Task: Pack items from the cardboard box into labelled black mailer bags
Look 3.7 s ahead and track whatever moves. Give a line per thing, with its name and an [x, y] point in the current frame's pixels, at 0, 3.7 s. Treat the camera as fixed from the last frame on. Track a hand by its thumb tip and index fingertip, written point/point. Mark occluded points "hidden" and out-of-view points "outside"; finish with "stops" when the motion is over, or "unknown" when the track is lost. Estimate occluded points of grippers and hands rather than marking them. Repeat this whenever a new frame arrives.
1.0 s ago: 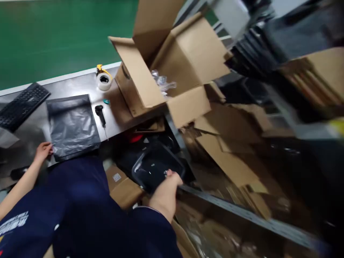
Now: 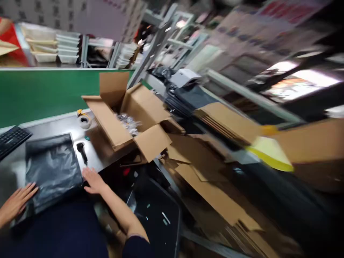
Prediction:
left hand: [25, 202]/[40, 190] outside
right hand: [87, 188]/[84, 173] [59, 153]/[57, 151]

